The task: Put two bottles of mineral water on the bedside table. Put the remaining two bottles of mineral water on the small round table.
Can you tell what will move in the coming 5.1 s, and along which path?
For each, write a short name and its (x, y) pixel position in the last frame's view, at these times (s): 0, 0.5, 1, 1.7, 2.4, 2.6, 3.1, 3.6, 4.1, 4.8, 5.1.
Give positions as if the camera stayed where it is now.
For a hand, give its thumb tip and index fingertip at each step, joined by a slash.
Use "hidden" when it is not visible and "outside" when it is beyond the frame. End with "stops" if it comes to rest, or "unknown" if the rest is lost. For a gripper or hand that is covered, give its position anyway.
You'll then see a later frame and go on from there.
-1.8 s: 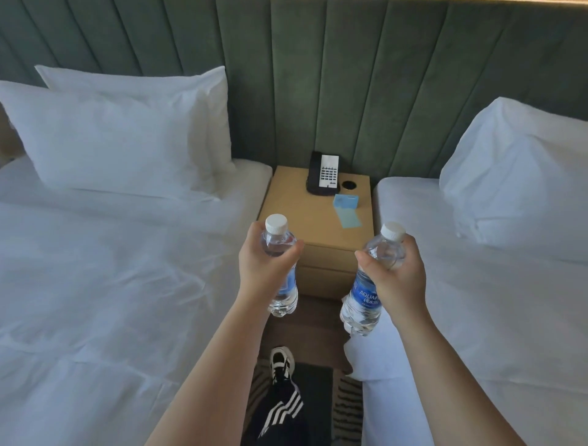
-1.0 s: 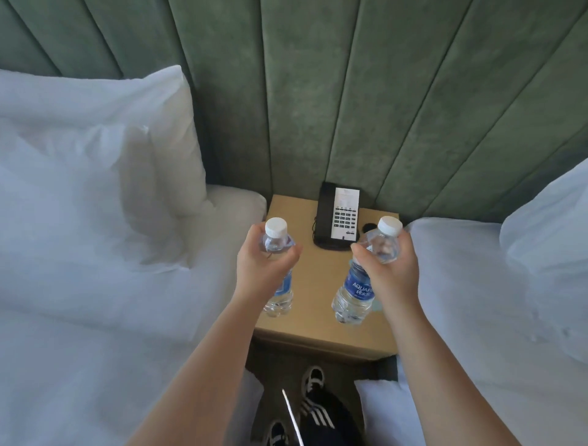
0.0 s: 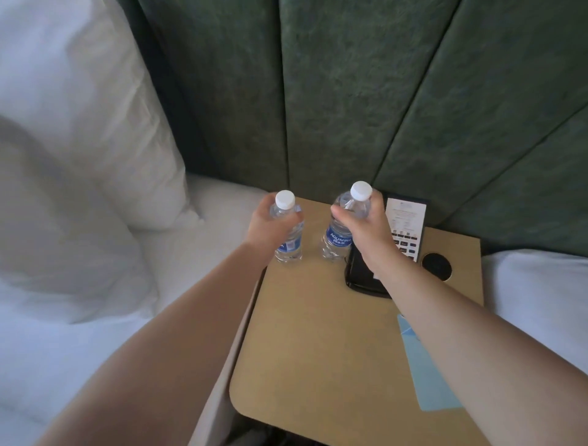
clear water bottle with blue label: (288, 230) (287, 233) (297, 221) (306, 198) (305, 182) (306, 181) (302, 182) (302, 182) (302, 182) hidden hidden
clear water bottle with blue label: (346, 223) (338, 234) (333, 234) (336, 200) (334, 184) (334, 184) (334, 189) (334, 189) (334, 189) hidden hidden
left hand: (304, 214)/(287, 199) (296, 230)/(287, 206) (310, 216)/(295, 194) (312, 185)/(296, 179) (309, 170)/(296, 163) (309, 169)/(296, 157) (290, 181)/(275, 164) (315, 274)/(298, 225) (506, 417)/(473, 312) unknown
right hand: (330, 207)/(351, 191) (324, 225)/(345, 203) (322, 229)/(338, 207) (339, 199)/(351, 177) (335, 184)/(350, 167) (335, 183)/(351, 167) (366, 186)/(375, 168) (406, 281)/(414, 256) outside unknown

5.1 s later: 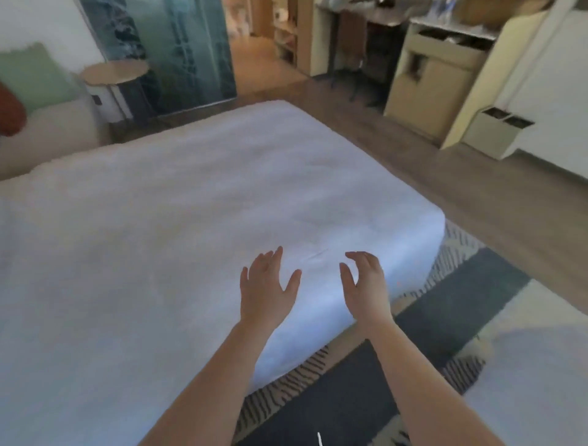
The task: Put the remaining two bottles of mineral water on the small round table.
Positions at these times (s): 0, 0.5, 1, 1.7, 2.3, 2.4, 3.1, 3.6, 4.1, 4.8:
left hand: (296, 267)/(279, 244) (458, 250)/(447, 228) (509, 196)/(503, 182) (555, 125)/(537, 119) (491, 75)/(476, 73) (483, 64)/(469, 62) (453, 32)/(443, 30) (444, 18)/(436, 16) outside outside
right hand: (344, 262)/(346, 252) (491, 269)/(497, 266) (543, 221)/(548, 222) outside (514, 86)/(511, 85) (505, 74)/(502, 73) (464, 40)/(462, 39) (457, 20)/(456, 18) (452, 1)/outside outside

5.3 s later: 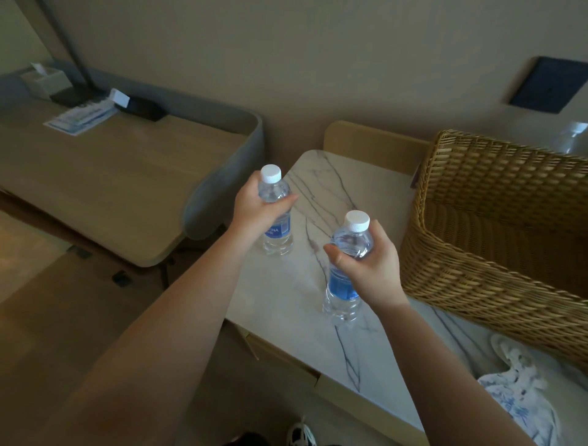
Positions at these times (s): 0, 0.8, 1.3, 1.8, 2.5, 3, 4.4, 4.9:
clear water bottle with blue label: (275, 211) outside outside hidden hidden hidden hidden hidden
clear water bottle with blue label: (348, 267) (82, 313) outside hidden hidden hidden hidden hidden
left hand: (297, 196)/(277, 183) outside unknown
right hand: (326, 249)/(344, 229) outside/(1, 288) outside unknown

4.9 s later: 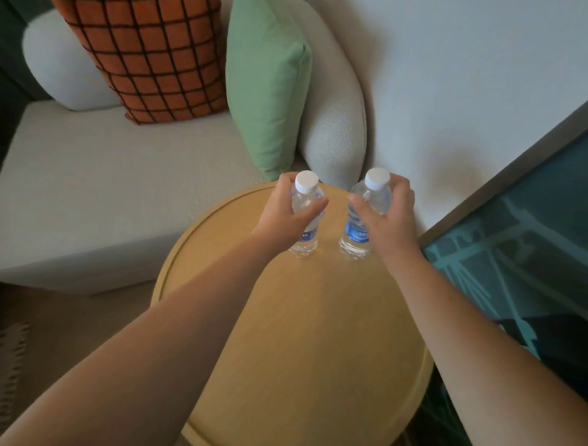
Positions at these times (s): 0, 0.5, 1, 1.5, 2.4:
clear water bottle with blue label: (306, 214) (301, 215) (309, 215) (320, 215) (375, 198)
clear water bottle with blue label: (365, 214) (365, 219) (369, 222) (378, 225) (410, 221)
left hand: (325, 198)/(307, 181) (308, 204)/(301, 181) (320, 205)/(308, 183) (332, 205)/(319, 183) (393, 187)/(378, 161)
right hand: (350, 197)/(377, 180) (360, 215)/(365, 179) (362, 221)/(383, 194) (371, 216)/(400, 193) (400, 207)/(432, 197)

